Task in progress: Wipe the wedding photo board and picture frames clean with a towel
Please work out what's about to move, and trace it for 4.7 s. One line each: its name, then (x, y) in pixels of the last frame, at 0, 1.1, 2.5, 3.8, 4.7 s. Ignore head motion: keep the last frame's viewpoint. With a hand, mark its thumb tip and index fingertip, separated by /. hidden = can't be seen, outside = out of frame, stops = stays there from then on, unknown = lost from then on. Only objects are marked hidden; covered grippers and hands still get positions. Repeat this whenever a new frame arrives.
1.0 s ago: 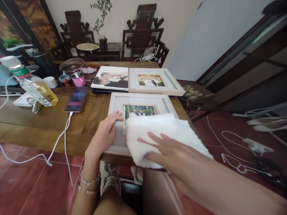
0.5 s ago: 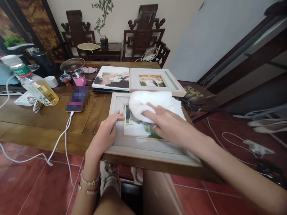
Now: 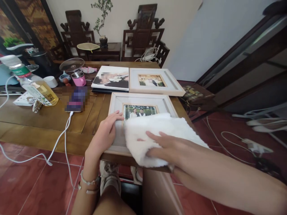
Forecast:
white towel: (161, 137) (155, 125) (157, 116) (153, 118) (155, 123)
right hand: (176, 159)/(143, 156) (166, 146)/(140, 145) (165, 135)/(142, 131) (156, 138)/(135, 134) (160, 144)/(137, 140)

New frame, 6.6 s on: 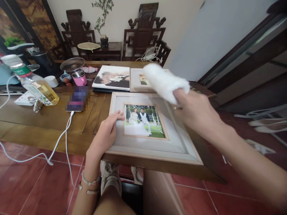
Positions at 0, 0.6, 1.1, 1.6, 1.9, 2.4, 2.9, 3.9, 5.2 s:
white towel: (166, 84) (177, 136) (167, 102) (167, 115) (167, 123) (169, 125) (163, 114) (163, 109) (154, 112)
left hand: (115, 124)/(126, 121) (115, 124)/(126, 120) (115, 124)/(127, 121) (116, 123)/(127, 121) (116, 123)/(127, 121) (115, 123)/(126, 119) (115, 123)/(126, 119) (117, 123)/(123, 115) (115, 125)/(122, 112)
right hand: (178, 106)/(164, 99) (195, 159)/(163, 151) (170, 121)/(154, 110) unknown

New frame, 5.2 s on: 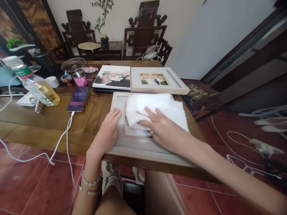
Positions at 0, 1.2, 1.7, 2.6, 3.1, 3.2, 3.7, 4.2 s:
white towel: (155, 111) (161, 143) (153, 108) (190, 125) (180, 139) (183, 154) (138, 87) (178, 95)
right hand: (158, 129)/(136, 125) (162, 167)/(136, 163) (155, 126)/(133, 119) (200, 145)/(173, 145) (194, 167)/(161, 161) (212, 180)/(175, 174) (147, 99)/(128, 98) (188, 108)/(161, 104)

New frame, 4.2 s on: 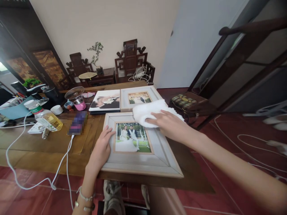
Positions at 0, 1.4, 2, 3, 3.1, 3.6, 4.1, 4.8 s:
white towel: (154, 113) (164, 138) (161, 137) (168, 157) (168, 159) (153, 117) (163, 148) (167, 165)
left hand: (105, 143)/(116, 132) (107, 140)/(118, 131) (107, 140)/(118, 130) (113, 137)/(116, 128) stops
right hand: (164, 124)/(144, 122) (174, 159)/(148, 148) (166, 159)/(147, 151) (175, 182)/(150, 171) (176, 185)/(150, 173) (152, 131)/(142, 125) (175, 171)/(150, 160) (172, 194)/(144, 183)

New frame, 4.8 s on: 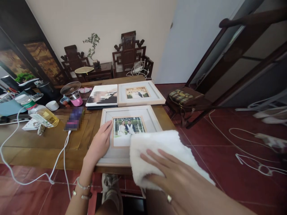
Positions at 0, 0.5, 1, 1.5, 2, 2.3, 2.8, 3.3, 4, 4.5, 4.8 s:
white towel: (162, 158) (147, 107) (144, 151) (137, 115) (139, 140) (135, 112) (141, 159) (128, 129) (159, 126) (126, 112) (153, 108)
left hand: (110, 132)/(115, 123) (110, 133)/(115, 123) (109, 133)/(116, 123) (107, 134)/(115, 123) (108, 134)/(114, 123) (108, 133)/(115, 124) (110, 133)/(114, 124) (103, 128)/(106, 119) (106, 137)/(115, 127) stops
right hand: (167, 185)/(140, 175) (142, 119)/(131, 113) (143, 174)/(120, 167) (136, 129)/(122, 127) (136, 158)/(117, 151) (134, 126)/(120, 123) (142, 188)/(115, 180) (119, 148)/(109, 145) (159, 143)/(143, 136) (123, 123)/(112, 119) (154, 122)/(140, 119)

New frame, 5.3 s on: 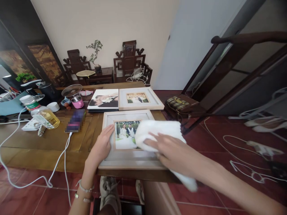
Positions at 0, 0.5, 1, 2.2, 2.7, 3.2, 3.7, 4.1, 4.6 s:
white towel: (161, 140) (150, 130) (143, 127) (128, 125) (167, 143) (130, 114) (159, 120) (159, 152) (149, 119)
left hand: (107, 139)/(116, 127) (107, 138)/(115, 128) (107, 139)/(116, 128) (111, 133)/(110, 121) (115, 137)/(117, 129) (115, 137)/(119, 132) stops
right hand: (163, 151)/(145, 145) (147, 145)/(131, 139) (139, 142)/(123, 135) (120, 140)/(111, 136) (171, 162)/(152, 163) (131, 127)/(119, 124) (165, 136)/(149, 135) (169, 174)/(143, 166) (152, 133)/(137, 129)

